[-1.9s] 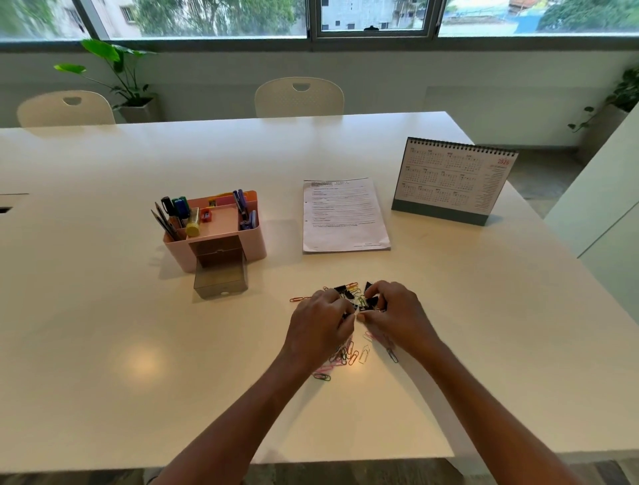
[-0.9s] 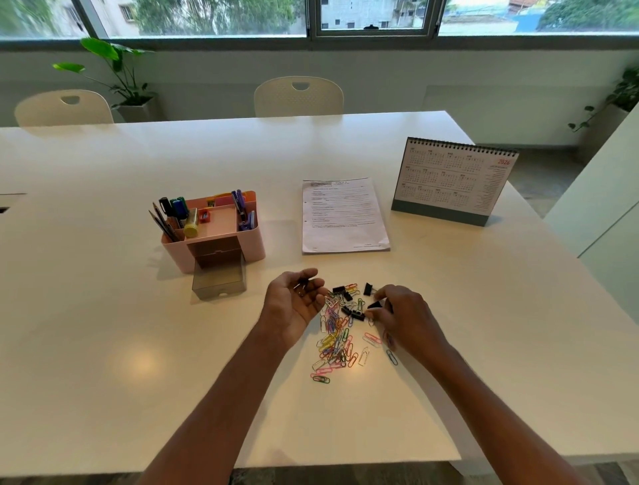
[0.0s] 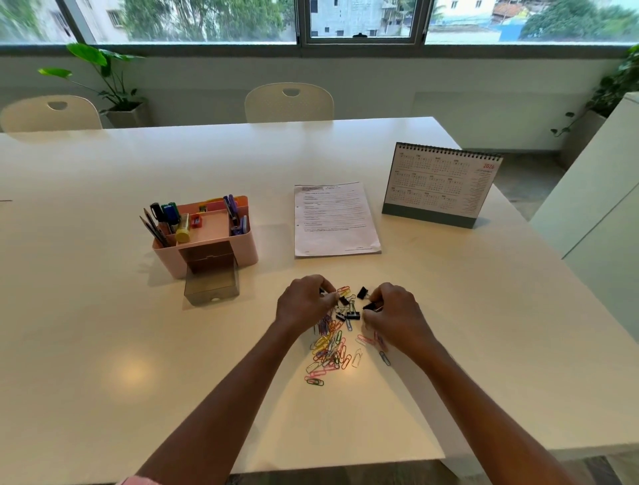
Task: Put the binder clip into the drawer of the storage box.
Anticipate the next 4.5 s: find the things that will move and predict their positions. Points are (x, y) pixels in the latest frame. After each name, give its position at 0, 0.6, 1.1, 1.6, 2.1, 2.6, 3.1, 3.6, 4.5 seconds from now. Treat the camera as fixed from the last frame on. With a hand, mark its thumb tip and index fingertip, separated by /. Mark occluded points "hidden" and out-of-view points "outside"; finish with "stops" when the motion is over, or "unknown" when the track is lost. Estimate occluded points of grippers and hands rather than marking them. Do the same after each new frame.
bunch of black binder clips: (357, 300) (350, 298) (354, 291) (357, 283) (285, 283) (215, 279) (210, 276) stops
left hand: (339, 291)/(334, 291) (333, 300)/(343, 286) (330, 292)/(331, 289) (306, 282)/(319, 289) (247, 289)/(263, 282) (151, 264)/(198, 267) (197, 270)/(206, 271) (250, 315)/(238, 292) (333, 315)/(341, 308)
right hand: (365, 311)/(371, 302) (368, 286)/(369, 284) (368, 284)/(368, 280) (364, 271)/(340, 269) (302, 246)/(275, 261) (225, 225)/(212, 257) (263, 227)/(248, 255) (358, 228)/(339, 243) (352, 327)/(348, 318)

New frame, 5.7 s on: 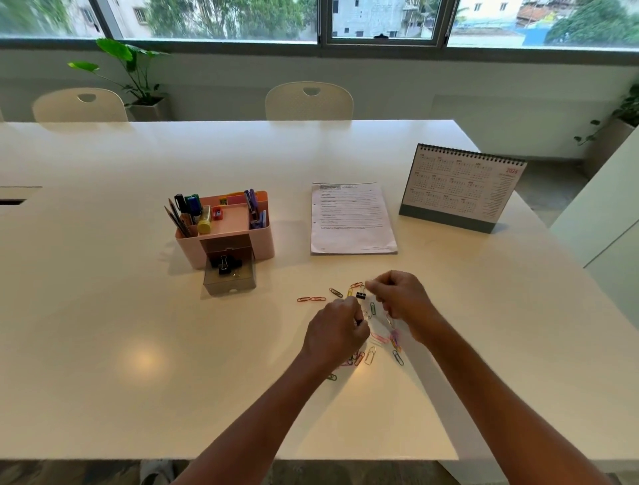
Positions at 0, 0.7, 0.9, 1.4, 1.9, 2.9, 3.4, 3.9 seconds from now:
bunch of black binder clips: (360, 298) (326, 300) (311, 299) (250, 276) (229, 269) (228, 254) hidden hidden
translucent gray plastic drawer: (230, 275) (230, 275) (230, 275) (230, 275) (230, 275) (225, 259) (225, 254) (225, 254)
left hand: (365, 317)/(358, 318) (283, 285)/(311, 287) (270, 280)/(302, 276) (192, 261)/(239, 255) (164, 264)/(211, 262) (193, 265)/(217, 268) (192, 256)/(218, 256) (213, 254)/(233, 251)
right hand: (365, 281)/(371, 290) (344, 276)/(343, 280) (318, 287)/(309, 281) (257, 242)/(243, 252) (245, 233)/(236, 244) (274, 266)/(269, 277) (277, 269)/(268, 280) (278, 271)/(269, 279)

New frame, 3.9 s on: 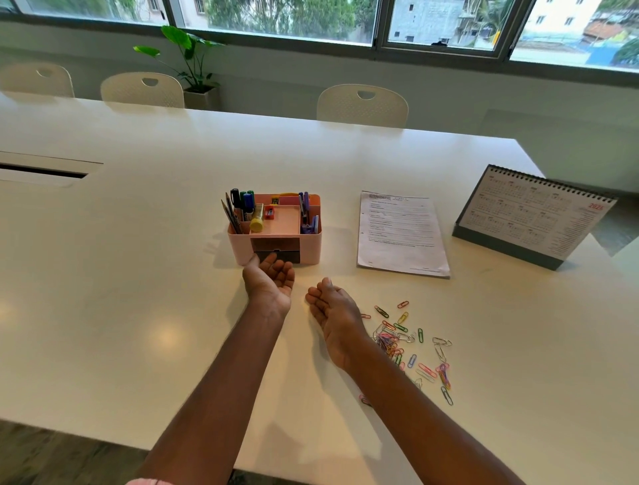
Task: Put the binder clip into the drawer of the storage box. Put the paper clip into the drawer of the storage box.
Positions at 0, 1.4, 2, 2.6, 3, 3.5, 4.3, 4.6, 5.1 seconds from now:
bunch of colorful paper clips: (397, 343) (397, 343) (397, 343) (397, 343) (397, 343) (395, 334) (389, 341) (386, 338) (385, 331)
translucent gray plastic drawer: (276, 244) (275, 262) stops
left hand: (262, 254)/(281, 253) (273, 277)/(283, 277) (267, 275)/(282, 275) (284, 293)/(294, 290) (305, 312)/(315, 306) (363, 325)/(363, 308) (379, 359)/(364, 303) (379, 357)/(376, 311) (378, 342)/(384, 331)
right hand: (327, 282)/(315, 288) (327, 284)/(316, 288) (327, 287)/(316, 291) (322, 298)/(319, 299) (322, 428)/(328, 365) (364, 408)/(389, 342) (382, 378)/(424, 315) (384, 366)/(408, 326) (391, 346)/(390, 336)

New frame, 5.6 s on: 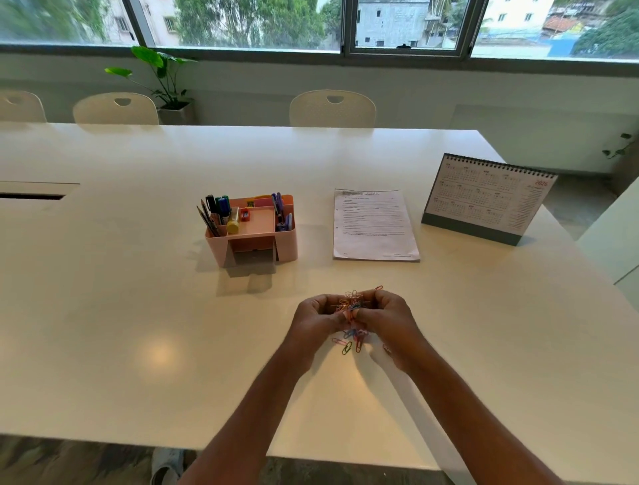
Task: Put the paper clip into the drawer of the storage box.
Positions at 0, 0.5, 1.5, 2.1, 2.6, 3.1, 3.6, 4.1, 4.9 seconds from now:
bunch of colorful paper clips: (350, 312) (316, 292) (251, 251) (256, 254) (256, 254) (355, 319) (362, 325) (358, 320) (356, 315)
left hand: (352, 315)/(349, 305) (302, 277)/(315, 284) (210, 221)/(243, 241) (227, 257)/(253, 260) (276, 292)/(292, 299) (335, 327)/(328, 309) (349, 355)/(345, 311) (357, 338)/(350, 295) (348, 318)/(357, 315)
right hand: (354, 315)/(353, 304) (334, 279)/(324, 283) (255, 216)/(259, 237) (282, 281)/(287, 266) (298, 344)/(305, 294) (353, 326)/(365, 283) (388, 359)/(385, 317) (369, 329)/(375, 305) (357, 317)/(356, 313)

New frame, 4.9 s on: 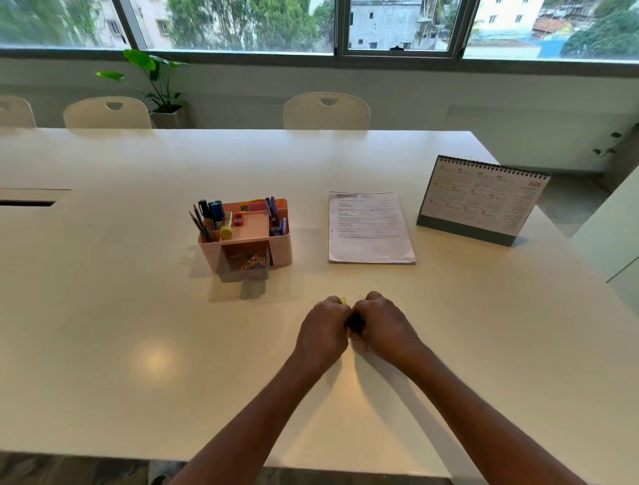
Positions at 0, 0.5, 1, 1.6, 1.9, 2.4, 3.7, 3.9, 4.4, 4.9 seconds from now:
bunch of colorful paper clips: (352, 320) (348, 319) (333, 305) (255, 252) (243, 260) (233, 259) (347, 339) (348, 341) (343, 335) (340, 331)
left hand: (345, 323)/(353, 320) (346, 322)/(347, 313) (286, 286)/(320, 302) (205, 237)/(247, 251) (193, 229)/(233, 248) (253, 254)/(269, 255) (337, 337)/(341, 317) (340, 337)/(341, 311) (335, 329)/(343, 326) (333, 327)/(338, 325)
right hand: (353, 322)/(352, 317) (353, 321)/(351, 313) (351, 305)/(336, 301) (265, 244)/(262, 240) (244, 236)/(245, 241) (290, 250)/(285, 251) (353, 344)/(351, 323) (347, 361)/(356, 331) (347, 330)/(346, 329) (344, 330)/(343, 331)

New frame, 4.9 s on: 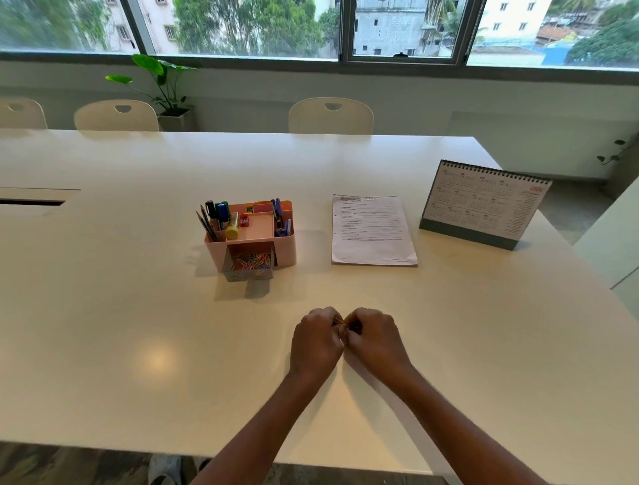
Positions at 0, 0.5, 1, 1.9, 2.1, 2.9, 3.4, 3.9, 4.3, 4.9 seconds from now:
bunch of colorful paper clips: (342, 330) (331, 319) (262, 272) (252, 261) (252, 261) (335, 335) (334, 332) (331, 334) (338, 335) (291, 260)
left hand: (336, 327)/(341, 324) (302, 295)/(329, 316) (232, 247)/(268, 267) (198, 216)/(228, 237) (223, 228)/(248, 241) (320, 323)/(328, 304) (327, 335)/(329, 310) (327, 334)/(333, 326) (328, 329)/(329, 328) (343, 341)/(340, 334)
right hand: (346, 330)/(345, 330) (348, 310)/(335, 314) (288, 257)/(279, 264) (273, 231)/(270, 237) (294, 250)/(292, 254) (346, 356)/(339, 323) (336, 325)/(339, 328) (330, 328)/(336, 322) (341, 326)/(342, 329) (289, 253)/(288, 254)

